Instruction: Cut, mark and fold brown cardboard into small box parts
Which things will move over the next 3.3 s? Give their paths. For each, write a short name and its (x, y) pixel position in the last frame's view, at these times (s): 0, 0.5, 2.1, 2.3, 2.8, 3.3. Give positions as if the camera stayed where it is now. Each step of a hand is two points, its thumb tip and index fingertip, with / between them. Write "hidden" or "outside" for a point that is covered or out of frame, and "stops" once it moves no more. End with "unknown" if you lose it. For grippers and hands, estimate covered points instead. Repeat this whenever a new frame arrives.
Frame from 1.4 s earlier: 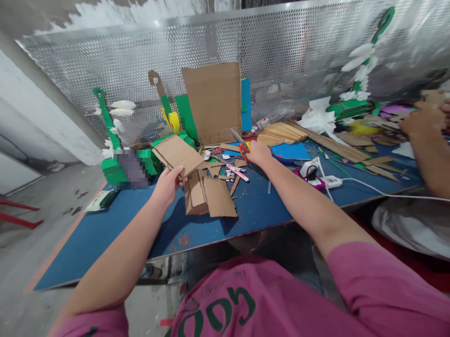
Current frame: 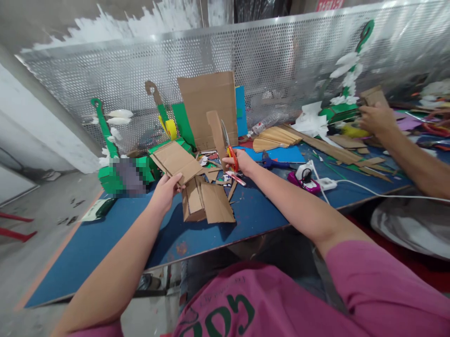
flat rectangular brown cardboard piece: (176, 163) (171, 162) (153, 160) (157, 160) (190, 168) (190, 168)
narrow brown cardboard strip: (217, 136) (212, 139) (236, 136) (243, 143) (245, 151) (245, 151)
left hand: (184, 175)/(180, 172) (179, 172)/(176, 170) (163, 168)/(159, 170) (167, 169)/(163, 170) (185, 178)/(184, 174) (186, 177)/(184, 172)

